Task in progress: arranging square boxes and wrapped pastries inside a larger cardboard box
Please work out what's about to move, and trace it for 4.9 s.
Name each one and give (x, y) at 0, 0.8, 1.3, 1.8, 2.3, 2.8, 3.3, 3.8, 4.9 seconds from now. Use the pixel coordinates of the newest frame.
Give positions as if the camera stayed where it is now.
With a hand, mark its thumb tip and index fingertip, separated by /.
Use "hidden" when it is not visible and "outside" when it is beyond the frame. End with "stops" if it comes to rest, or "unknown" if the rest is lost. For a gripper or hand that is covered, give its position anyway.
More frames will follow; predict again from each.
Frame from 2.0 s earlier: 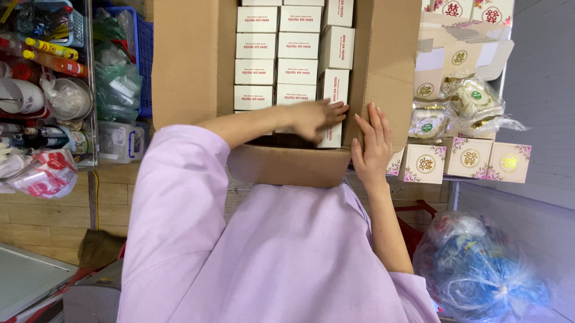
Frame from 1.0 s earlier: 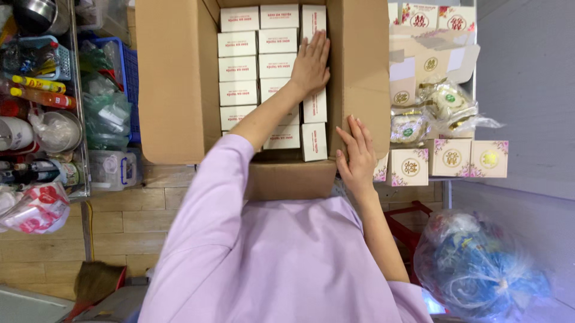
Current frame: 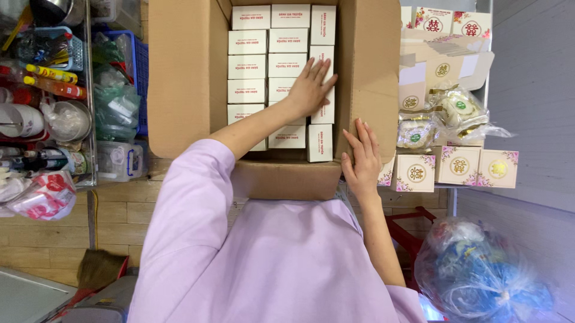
white floral square box: (405, 17) (405, 17) (405, 17) (405, 17) (405, 17) (405, 17) (405, 17) (405, 17) (414, 26)
white box with red lettering: (323, 106) (318, 93) (319, 96) (318, 105) stops
left hand: (328, 104)/(335, 77) (310, 143)/(321, 123) (304, 128)/(328, 123) (299, 153)/(332, 139) (303, 151)/(322, 151) (314, 159)/(329, 157) (308, 156)/(330, 154) (340, 64)/(338, 32) (347, 139)/(332, 125)

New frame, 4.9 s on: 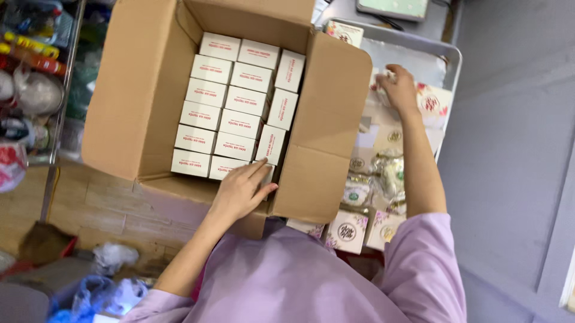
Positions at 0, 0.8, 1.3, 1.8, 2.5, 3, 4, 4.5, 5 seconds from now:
white floral square box: (381, 88) (379, 51) (307, 64) (113, 147) (122, 137) (127, 126) (140, 98) stops
left hand: (274, 186)/(267, 167) (265, 174)/(260, 162) (241, 176)/(189, 127) (93, 152)/(72, 130) (83, 142)/(90, 122) (89, 131)/(87, 112) (95, 102)/(97, 85) (101, 102)/(98, 85) (100, 101)/(98, 82)
right hand: (383, 79)/(390, 67) (370, 43)/(377, 41) (324, 34)/(315, 49) (211, 54)/(200, 41) (200, 116)/(188, 104) (195, 149)/(186, 139) (254, 69)/(245, 56) (245, 109)/(240, 102) (234, 149)/(229, 140)

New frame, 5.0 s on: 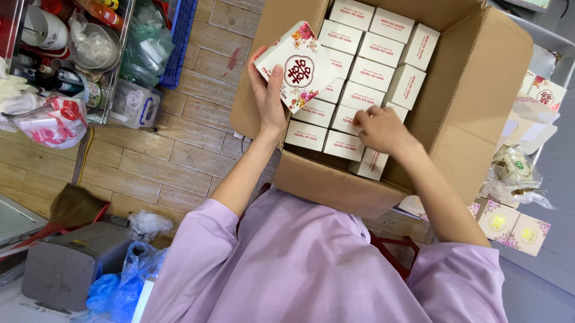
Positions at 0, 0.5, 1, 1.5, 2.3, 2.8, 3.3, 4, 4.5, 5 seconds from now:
white floral square box: (296, 68) (301, 68) (301, 69) (301, 71) (301, 73) (298, 71) (293, 70) (283, 66) stops
white box with red lettering: (395, 114) (395, 114) (395, 114) (386, 130) (387, 123) stops
right hand: (366, 131)/(358, 121) (350, 157)/(343, 149) (371, 165)/(375, 163) (396, 110)/(399, 104) (395, 64)/(417, 37) (351, 40)/(361, 11) (332, 33)/(355, 14) (328, 83)/(332, 65) (326, 109)/(322, 88) (327, 142)/(308, 124)

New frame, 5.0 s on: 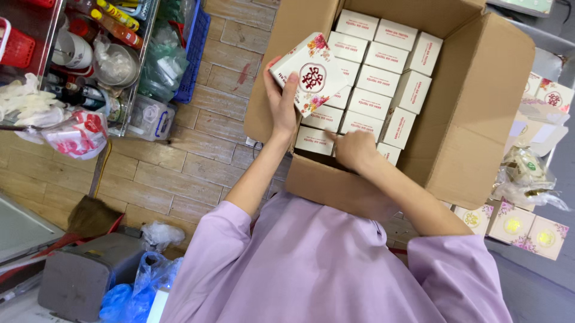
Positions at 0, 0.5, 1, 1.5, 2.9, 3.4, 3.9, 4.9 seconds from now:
white floral square box: (310, 75) (308, 76) (308, 77) (389, 41) (360, 40) (355, 11) (364, 9) (364, 9)
white floral square box: (531, 87) (531, 87) (531, 87) (531, 87) (531, 87) (531, 87) (518, 93) (426, 73)
left hand: (293, 75)/(280, 57) (293, 76)/(282, 60) (295, 76)/(284, 59) (387, 26)/(366, 18) (369, 53)/(359, 22) (383, 47)/(396, 16) (454, 132)/(462, 109) (420, 102)/(432, 43)
right hand: (345, 148)/(325, 131) (356, 141)/(346, 131) (396, 84)/(409, 96) (409, 189)/(405, 156) (531, 206)/(518, 179) (552, 89)/(573, 72) (503, 101)/(523, 80) (419, 100)/(453, 36)

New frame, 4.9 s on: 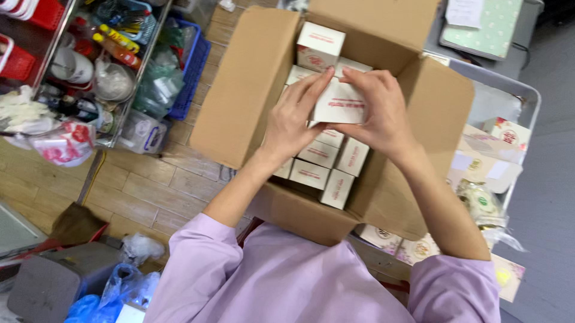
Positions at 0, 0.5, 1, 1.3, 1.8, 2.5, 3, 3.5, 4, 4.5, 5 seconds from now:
white floral square box: (341, 101) (311, 65) (300, 65) stops
white floral square box: (508, 135) (508, 135) (508, 135) (508, 135) (521, 127) outside outside (362, 117) (348, 117) (297, 121) (274, 113)
white floral square box: (436, 59) (436, 59) (436, 59) (436, 59) (436, 67) (516, 67) (523, 85) (276, 122) (301, 91) (286, 87) (286, 87)
left hand: (331, 127)/(327, 75) (293, 123)/(294, 97) (292, 137)/(301, 117) (340, 128)/(346, 120) (472, 73)/(472, 68) (503, 92)/(522, 41) (494, 125)/(536, 38) (256, 113)/(271, 116) (284, 86)/(285, 92) (279, 93)/(288, 95) (282, 152)/(289, 113)
right hand: (332, 125)/(346, 70) (307, 85)/(312, 48) (377, 83)/(395, 53) (529, 123)/outside (496, 129)/(553, 114) outside (515, 169)/outside (336, 146)/(393, 119) (325, 137)/(371, 117) (289, 146)/(313, 118) (292, 128)/(308, 112)

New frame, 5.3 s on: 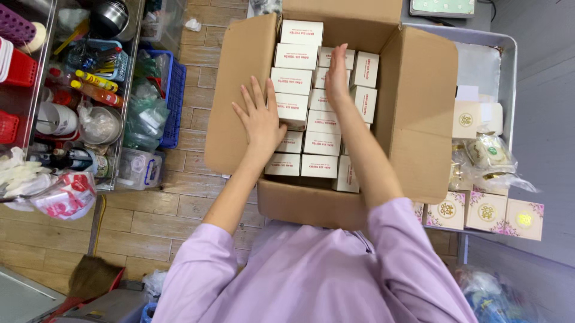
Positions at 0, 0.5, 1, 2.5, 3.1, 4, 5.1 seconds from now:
open pale pink gift box: (486, 212) (486, 212) (486, 212) (532, 120) (476, 81) stops
pink floral gift box: hidden hidden hidden (508, 223) (508, 223) (532, 196) (341, 45)
left hand: (284, 128)/(267, 80) (280, 127)/(268, 87) (318, 124)/(310, 97) (425, 157)/(425, 126) (442, 196)/(459, 180) (534, 246)/(520, 202) (362, 187)/(364, 167)
right hand: (344, 50)/(338, 49) (321, 50)/(311, 51) (498, 134)/(520, 121) (567, 146)/outside (495, 141)/(510, 117) (533, 214)/(512, 180) (390, 73)/(403, 45)

